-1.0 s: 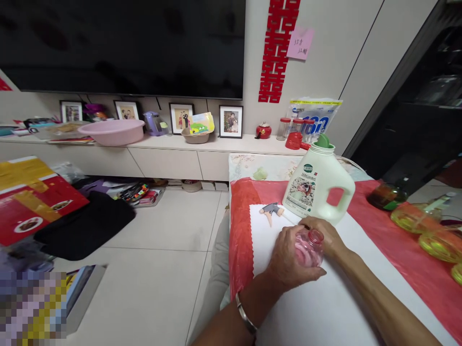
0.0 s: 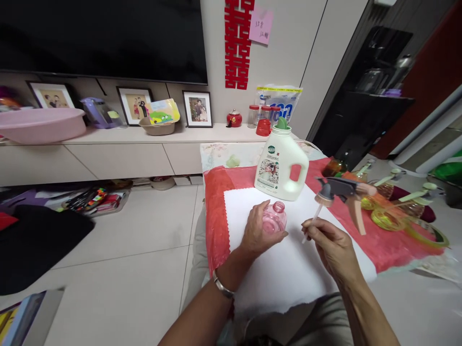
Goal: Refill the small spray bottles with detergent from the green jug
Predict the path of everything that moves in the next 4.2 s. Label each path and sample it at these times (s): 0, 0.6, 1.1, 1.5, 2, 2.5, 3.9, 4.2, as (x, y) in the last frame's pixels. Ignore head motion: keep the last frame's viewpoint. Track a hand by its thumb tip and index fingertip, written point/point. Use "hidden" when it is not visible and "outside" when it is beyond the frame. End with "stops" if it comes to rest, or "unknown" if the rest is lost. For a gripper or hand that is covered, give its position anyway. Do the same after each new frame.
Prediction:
grey and pink trigger spray head: (341, 191) (373, 165) (323, 189) (301, 191) (292, 194) (293, 194) (289, 202) (292, 202)
left hand: (285, 234)/(270, 202) (283, 234)/(269, 202) (284, 233)/(270, 202) (283, 231)/(271, 203) (281, 232)/(270, 203) (285, 235)/(271, 202) (272, 248)/(264, 211) (281, 221)/(273, 200)
right hand: (306, 230)/(303, 226) (296, 192)/(298, 192) (282, 200)/(281, 206) (272, 207)/(274, 207) (281, 228)/(280, 213) (304, 207)/(302, 197) (302, 213)/(297, 208) (301, 216)/(297, 216)

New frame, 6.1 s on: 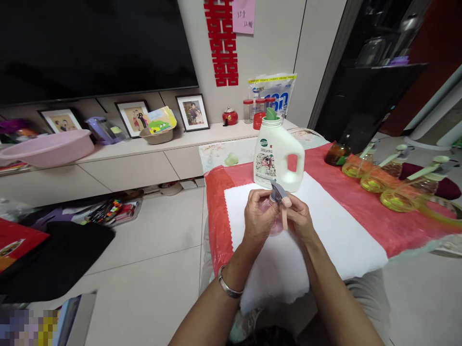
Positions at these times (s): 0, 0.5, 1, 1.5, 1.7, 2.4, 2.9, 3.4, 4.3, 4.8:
clear pink spray bottle: (276, 219) (278, 217) (278, 220) (279, 219) (278, 218) (280, 218) (280, 218) (276, 218) (270, 210) (270, 210)
left hand: (281, 200)/(272, 193) (279, 200)/(274, 191) (285, 204)/(274, 193) (279, 201)/(275, 195) (278, 202)/(274, 193) (277, 200)/(273, 191) (280, 200)/(277, 192) (277, 202)/(275, 194) (282, 212)/(271, 195) (280, 211)/(273, 195)
right hand: (280, 207)/(274, 196) (280, 204)/(276, 194) (281, 206)/(279, 198) (281, 205)/(278, 196) (280, 205)/(279, 195) (279, 206)/(276, 193) (280, 207)/(277, 194) (280, 206)/(278, 195) (275, 201)/(277, 192) (272, 201)/(276, 196)

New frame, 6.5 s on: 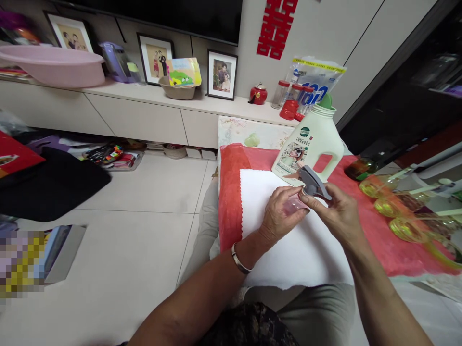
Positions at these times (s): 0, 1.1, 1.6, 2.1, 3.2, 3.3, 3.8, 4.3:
grey and pink trigger spray head: (312, 182) (313, 182) (315, 183) (316, 183) (320, 188) (320, 188) (318, 189) (315, 190)

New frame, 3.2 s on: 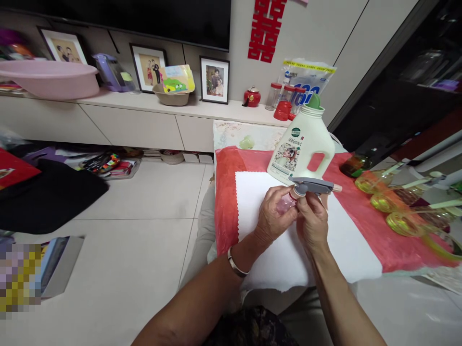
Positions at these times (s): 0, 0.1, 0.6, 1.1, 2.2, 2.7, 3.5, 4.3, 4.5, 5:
grey and pink trigger spray head: (313, 186) (313, 187) (311, 188) (308, 189) (302, 187) (301, 183) (302, 182) (301, 182) (302, 182) (305, 180)
left hand: (297, 206)/(294, 189) (298, 206)/(294, 189) (297, 207)/(293, 186) (301, 206)/(293, 188) (299, 205)/(294, 188) (298, 206)/(292, 188) (298, 207)/(291, 187) (298, 208)/(292, 191) (300, 208)/(289, 187) (304, 215)/(286, 184)
right hand: (298, 197)/(298, 189) (300, 197)/(297, 191) (296, 199)/(297, 190) (295, 200)/(298, 187) (298, 197)/(297, 185) (294, 197)/(299, 187) (288, 197)/(298, 187) (291, 199)/(299, 188) (296, 198)/(297, 187) (296, 195)/(300, 185)

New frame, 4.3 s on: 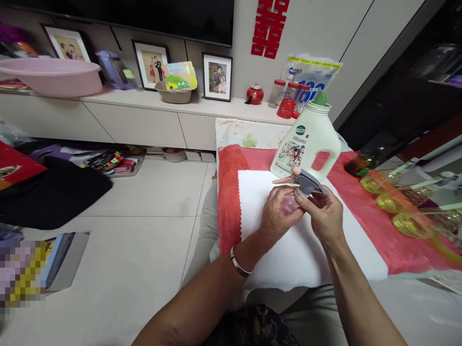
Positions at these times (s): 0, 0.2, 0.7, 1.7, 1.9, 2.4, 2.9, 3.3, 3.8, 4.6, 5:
clear pink spray bottle: (289, 203) (290, 202) (293, 202) (308, 201) (308, 202) (305, 201) (312, 202) (331, 210) (358, 187) (357, 171) (359, 173)
grey and pink trigger spray head: (306, 182) (306, 181) (310, 179) (343, 166) (342, 167) (339, 168) (350, 173) (382, 178) (396, 156) (383, 150) (386, 152)
left hand: (302, 207)/(296, 190) (305, 208)/(293, 186) (309, 214)/(290, 183) (315, 225)/(297, 191) (315, 226)/(296, 191) (313, 223)/(293, 191) (314, 222)/(291, 190) (317, 236)/(303, 199) (303, 226)/(303, 207) (303, 229)/(305, 214) (302, 224)/(303, 215)
right hand: (296, 199)/(303, 187) (301, 198)/(302, 186) (300, 194)/(305, 185) (329, 181)/(329, 184) (327, 182)/(328, 186) (307, 195)/(311, 181) (295, 210)/(323, 186) (309, 215)/(339, 192) (342, 188)/(371, 176) (352, 171)/(361, 166) (349, 180)/(354, 179)

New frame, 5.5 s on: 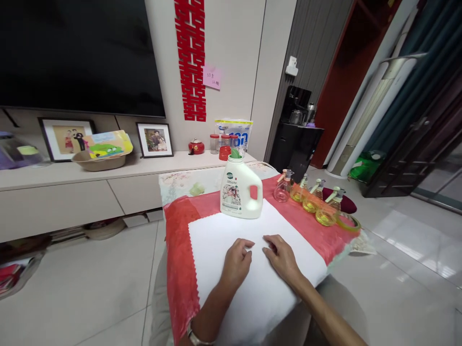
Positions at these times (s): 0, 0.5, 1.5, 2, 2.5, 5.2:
pale green detergent jug: (240, 188) (240, 188) (240, 188) (240, 188) (240, 188) (252, 174)
left hand: (249, 254)/(254, 247) (247, 255)/(253, 249) (238, 242)/(228, 215) (228, 253)/(228, 223) (228, 256)/(230, 224) (201, 221)/(201, 221)
right hand: (265, 248)/(262, 239) (263, 247)/(259, 241) (283, 228)/(292, 209) (278, 233)/(288, 212) (277, 233)/(283, 213) (263, 172)/(264, 175)

